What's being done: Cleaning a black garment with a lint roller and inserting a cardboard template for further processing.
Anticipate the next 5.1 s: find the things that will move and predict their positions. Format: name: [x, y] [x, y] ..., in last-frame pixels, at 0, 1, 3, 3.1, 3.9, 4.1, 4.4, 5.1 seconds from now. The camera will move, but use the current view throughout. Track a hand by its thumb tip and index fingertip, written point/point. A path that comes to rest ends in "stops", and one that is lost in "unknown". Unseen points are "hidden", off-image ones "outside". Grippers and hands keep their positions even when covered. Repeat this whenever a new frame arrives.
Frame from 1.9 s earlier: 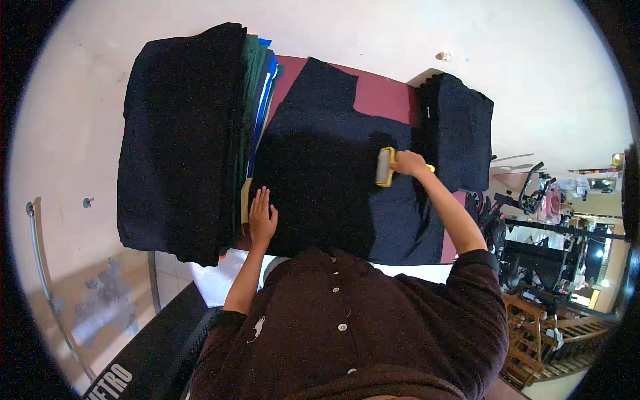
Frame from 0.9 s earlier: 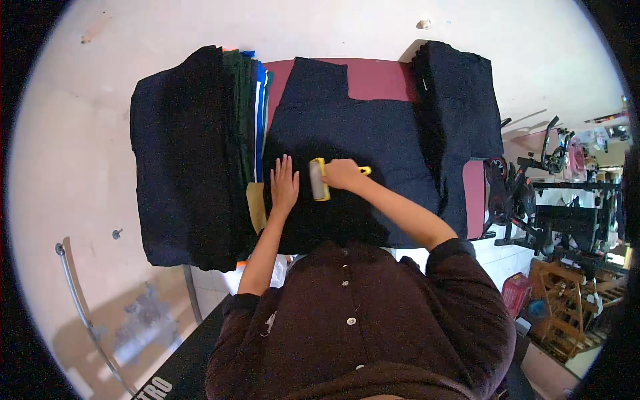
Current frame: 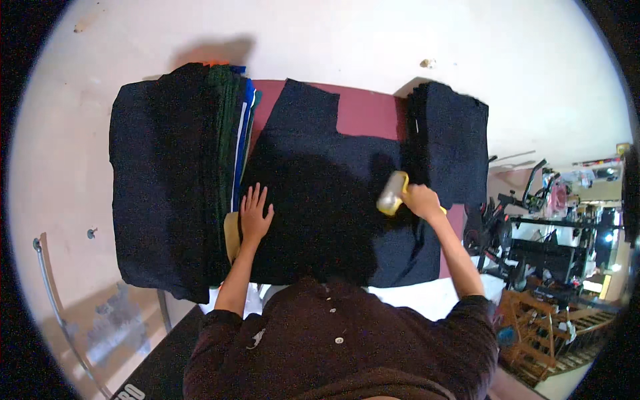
yellow lint roller: [399, 195] [366, 107] stops
tan cardboard template: [232, 235] [232, 235] [180, 237] [169, 239] [329, 237] [390, 167] [452, 182] [484, 174]
left hand: [271, 204]/[266, 186] [273, 203]/[267, 186] [144, 257]/[143, 249] [119, 271]/[121, 264] [283, 308]/[262, 239] [338, 216]/[353, 159] [282, 151]/[275, 142] [272, 159]/[267, 141]
right hand: [401, 193]/[411, 193] [371, 138]/[379, 123] [388, 252]/[399, 243] [386, 252]/[397, 243] [348, 273]/[394, 252] [415, 248]/[430, 225] [451, 246]/[454, 232] [466, 257]/[473, 244]

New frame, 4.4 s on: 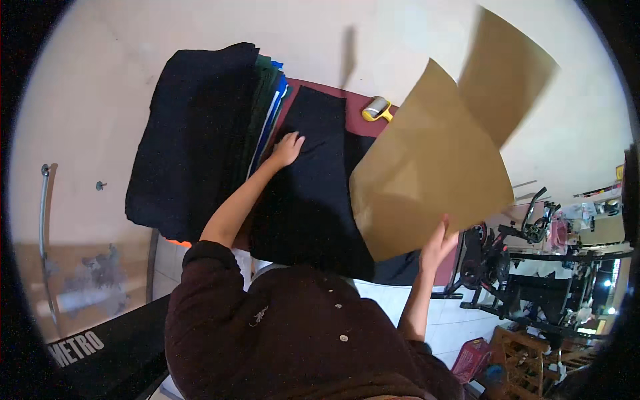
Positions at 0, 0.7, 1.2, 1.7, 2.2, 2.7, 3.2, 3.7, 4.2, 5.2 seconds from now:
tan cardboard template: [445, 160] [469, 152] [371, 103] [267, 188] [287, 187] [276, 184] [288, 185] [292, 190] [288, 191] [291, 196]
left hand: [303, 136]/[298, 130] [292, 146]/[291, 129] [272, 203]/[263, 185] [253, 219]/[252, 216] [260, 221]/[259, 217] [265, 244]/[251, 237] [279, 191]/[273, 178] [279, 199]/[276, 187] [280, 215]/[277, 202] [287, 234]/[287, 217]
right hand: [444, 218]/[447, 209] [459, 232]/[466, 223] [380, 205]/[382, 181] [280, 240]/[275, 212] [299, 224]/[304, 199] [288, 217]/[294, 194] [299, 215]/[306, 194] [343, 204]/[350, 200] [348, 220]/[353, 211] [416, 271]/[422, 266]

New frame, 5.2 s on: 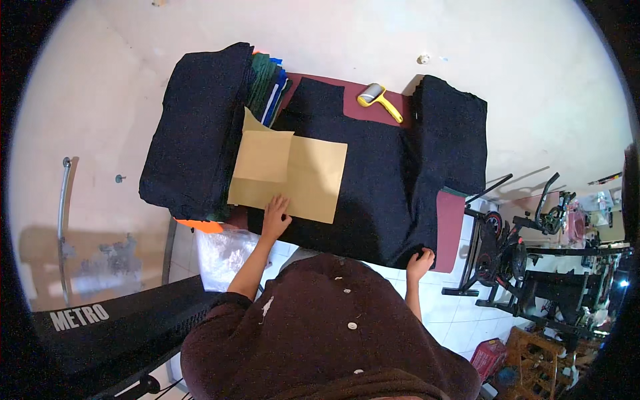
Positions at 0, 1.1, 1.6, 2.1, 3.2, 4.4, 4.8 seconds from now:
tan cardboard template: [283, 173] [280, 159] stops
left hand: [287, 215]/[287, 199] [286, 213]/[294, 202] [285, 214]/[293, 204] [261, 228]/[245, 225] [264, 171]/[265, 165] [335, 215]/[339, 199] [322, 188]/[325, 181]
right hand: [419, 253]/[425, 248] [415, 254]/[424, 248] [416, 253]/[425, 246] [427, 258]/[437, 251] [444, 207]/[441, 203] [442, 224]/[451, 219] [434, 205]/[438, 196]

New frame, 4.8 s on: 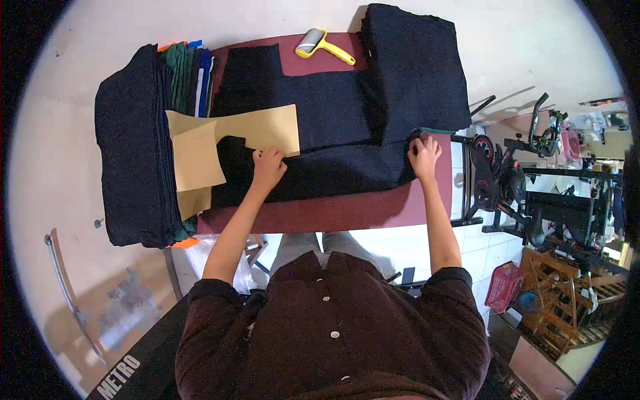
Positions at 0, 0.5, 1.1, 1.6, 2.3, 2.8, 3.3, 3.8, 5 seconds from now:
left hand: [281, 164]/[282, 156] [281, 161]/[279, 153] [329, 201]/[331, 180] [235, 200]/[227, 187] [224, 141]/[221, 134] [223, 120]/[221, 116] [231, 188]/[228, 178] [246, 174]/[241, 161] [239, 73]/[224, 66]
right hand: [414, 150]/[417, 139] [413, 143]/[415, 136] [345, 184]/[350, 163] [397, 179]/[409, 164] [259, 174]/[258, 164] [282, 122]/[284, 122] [279, 167]/[274, 157] [264, 176]/[263, 153] [412, 70]/[413, 66]

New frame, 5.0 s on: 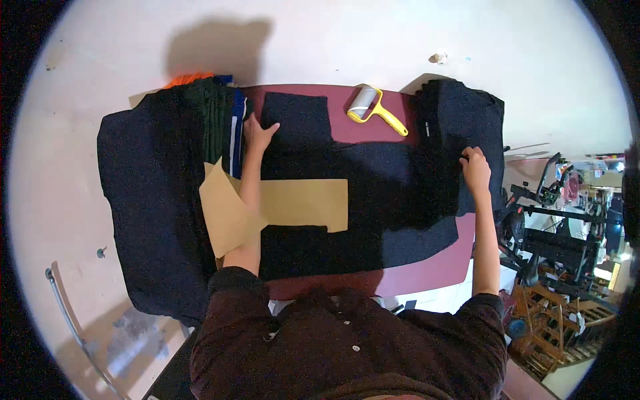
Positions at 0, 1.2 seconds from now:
black T-shirt: [360, 205] [363, 227]
left hand: [276, 121]/[257, 108] [298, 217]/[299, 205]
right hand: [464, 159]/[466, 154] [489, 197]/[487, 198]

